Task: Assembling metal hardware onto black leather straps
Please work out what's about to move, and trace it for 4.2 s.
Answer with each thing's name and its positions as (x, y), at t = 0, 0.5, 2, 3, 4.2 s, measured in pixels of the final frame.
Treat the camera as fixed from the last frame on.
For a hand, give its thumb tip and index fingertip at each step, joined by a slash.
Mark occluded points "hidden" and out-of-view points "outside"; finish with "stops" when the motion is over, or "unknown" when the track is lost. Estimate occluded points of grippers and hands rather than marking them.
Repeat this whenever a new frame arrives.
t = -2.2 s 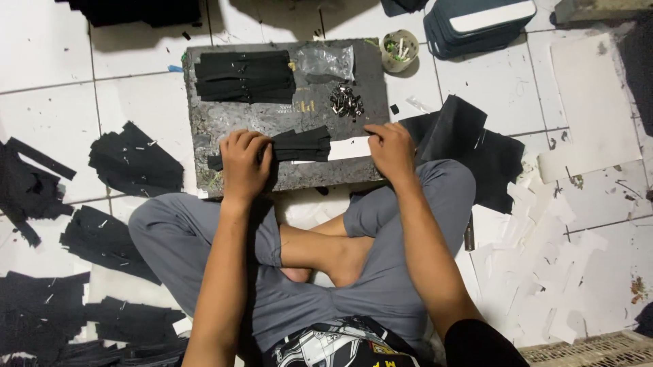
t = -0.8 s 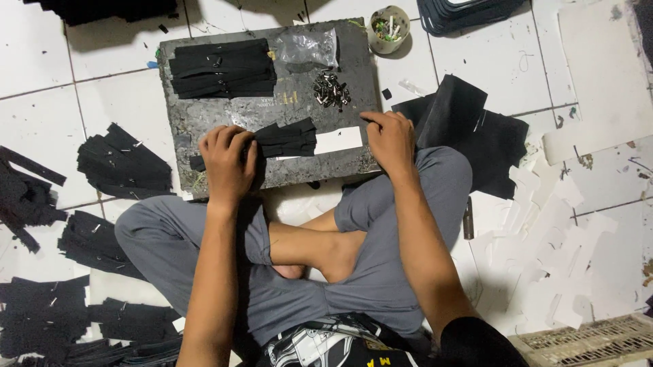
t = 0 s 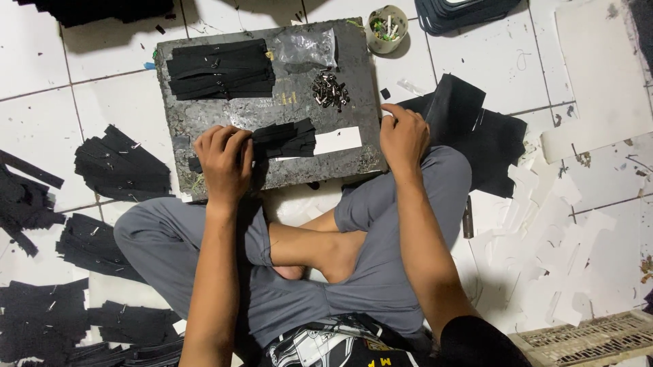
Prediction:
black zipper strap: hidden (300, 174) (286, 171) stops
left hand: (251, 137)/(251, 132) (302, 159)/(304, 158) (278, 151)/(278, 149) (274, 148)/(275, 148) (279, 149)/(279, 156)
right hand: (392, 119)/(382, 110) (308, 170)/(303, 161) (368, 132)/(357, 123) (355, 136)/(340, 129) (373, 132)/(361, 125)

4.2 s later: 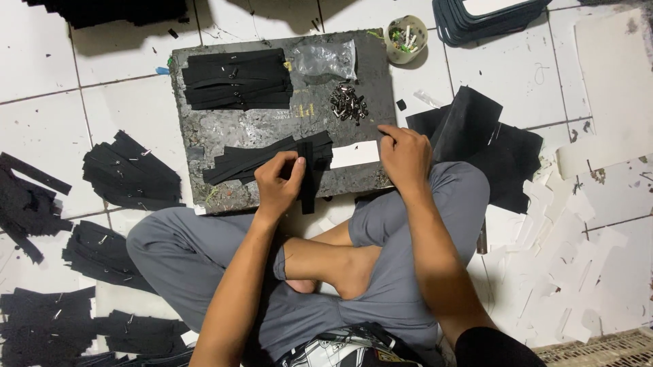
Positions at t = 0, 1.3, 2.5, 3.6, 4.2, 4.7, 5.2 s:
right hand: (391, 139)/(379, 131) (387, 139)/(375, 129) (384, 140)/(374, 126) (386, 149)/(388, 121) (405, 143)/(414, 116) (375, 151)/(366, 127) (379, 148)/(371, 131)

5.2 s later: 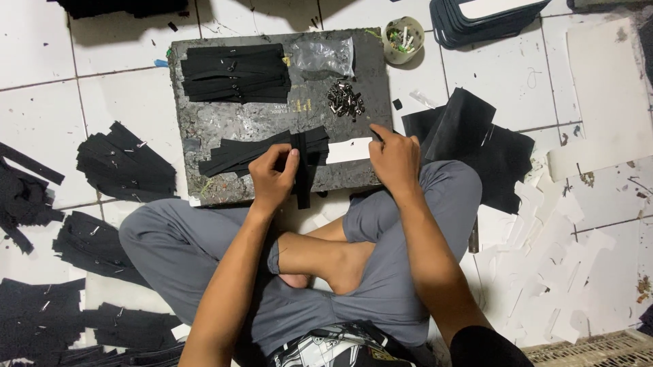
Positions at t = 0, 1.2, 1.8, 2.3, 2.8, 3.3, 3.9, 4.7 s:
black zipper strap: (301, 171) (318, 178) (317, 176) (315, 175) (313, 176) (313, 176) (326, 178) (319, 176)
left hand: (293, 148)/(295, 155) (309, 158)/(310, 163) (316, 160)/(316, 159) (306, 154)/(306, 154) (306, 154)/(306, 156) (308, 155)/(306, 156) (321, 163)/(322, 163) (319, 159)/(319, 161)
right hand: (379, 144)/(371, 128) (319, 163)/(319, 155) (320, 153)/(319, 153) (364, 143)/(354, 138) (378, 139)/(368, 123) (342, 158)/(365, 109) (328, 163)/(327, 160) (358, 125)/(364, 122)

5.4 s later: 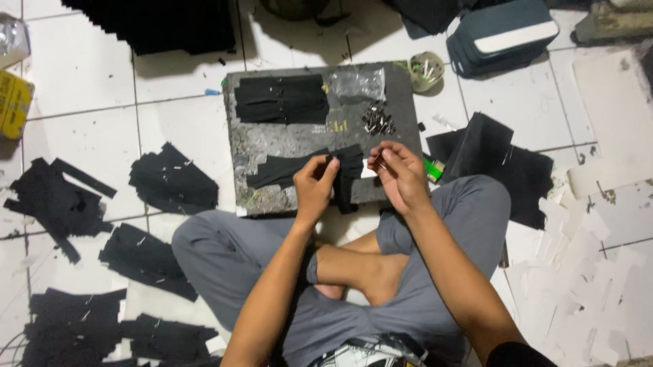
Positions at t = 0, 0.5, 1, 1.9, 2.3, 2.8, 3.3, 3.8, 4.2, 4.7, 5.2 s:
small metal zipper slider: (375, 159) (365, 157) (359, 164) (355, 172) stops
left hand: (335, 162)/(336, 163) (339, 163)/(342, 162) (346, 170)/(347, 170) (350, 175)/(349, 175) (350, 177)/(348, 175) (351, 180)/(350, 178) (350, 179)/(348, 180) (350, 180)/(347, 180) (351, 180)/(347, 181) (351, 179)/(345, 181) (348, 174)/(350, 173)
right hand: (387, 153)/(383, 145) (370, 160)/(367, 151) (365, 162)/(363, 158) (358, 172)/(358, 167) (357, 177)/(357, 171) (360, 175)/(358, 170) (360, 175)/(359, 169) (358, 176)/(359, 171) (359, 175)/(360, 170) (357, 178)/(356, 171) (360, 167)/(357, 164)

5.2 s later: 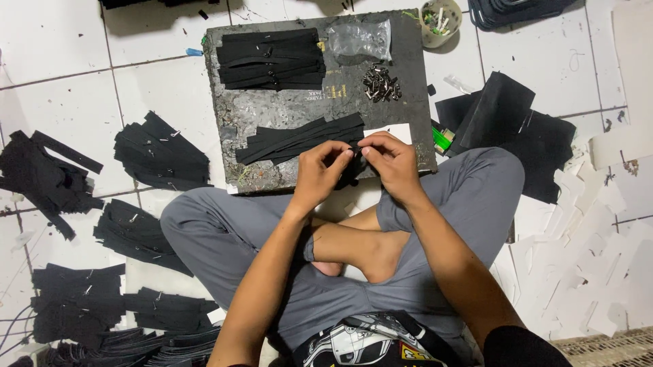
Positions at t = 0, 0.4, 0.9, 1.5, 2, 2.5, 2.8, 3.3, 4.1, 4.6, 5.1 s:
black zipper strap: (352, 166) (356, 167) (352, 169) (351, 165) (352, 165) (353, 167) (352, 166) (353, 166) (336, 158) (329, 153) (321, 147)
small metal zipper slider: (358, 151) (354, 151) (355, 147) (355, 143) hidden hidden hidden hidden (337, 159) (332, 152) (328, 145)
left hand: (349, 156)/(350, 154) (349, 157)/(348, 157) (349, 157)/(349, 156) (348, 153)/(350, 152) (351, 155)/(352, 154) (351, 153)/(353, 153) (349, 154)/(352, 153) (351, 153)/(352, 154) (317, 135)/(320, 134) (314, 136)/(316, 140) (301, 129)/(303, 137)
right hand: (362, 149)/(359, 144) (361, 149)/(354, 148) (359, 152)/(353, 150) (359, 149)/(360, 137) (355, 151)/(356, 144) (357, 147)/(356, 142) (355, 148)/(356, 145) (358, 145)/(358, 140) (342, 162)/(337, 162) (338, 161)/(335, 160) (334, 155)/(331, 156)

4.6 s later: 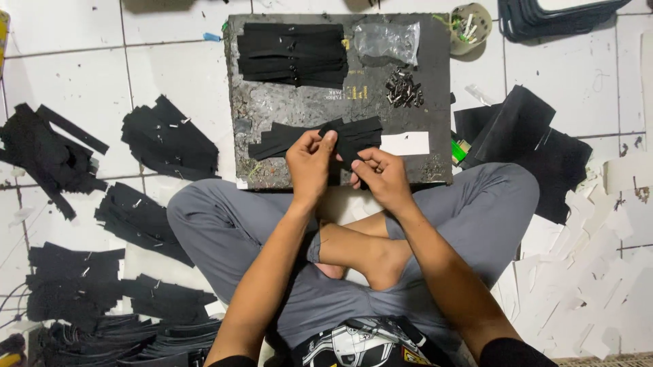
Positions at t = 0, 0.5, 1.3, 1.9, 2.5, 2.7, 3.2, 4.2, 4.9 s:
black zipper strap: hidden hidden hidden hidden (359, 135) (372, 164) (366, 166) stops
left hand: (331, 134)/(332, 138) (319, 127)/(321, 134) (230, 69)/(195, 68) (316, 140)/(307, 123) (350, 152)/(343, 142) (371, 169)/(365, 166) (358, 153)/(359, 150) (360, 153)/(361, 153) (367, 146)/(365, 148)
right hand: (354, 162)/(350, 161) (350, 156)/(346, 156) (347, 45)/(350, 24) (389, 137)/(386, 134) (379, 149)/(374, 142) (381, 145)/(380, 145) (371, 155)/(372, 149) (369, 158)/(370, 150) (378, 143)/(376, 139)

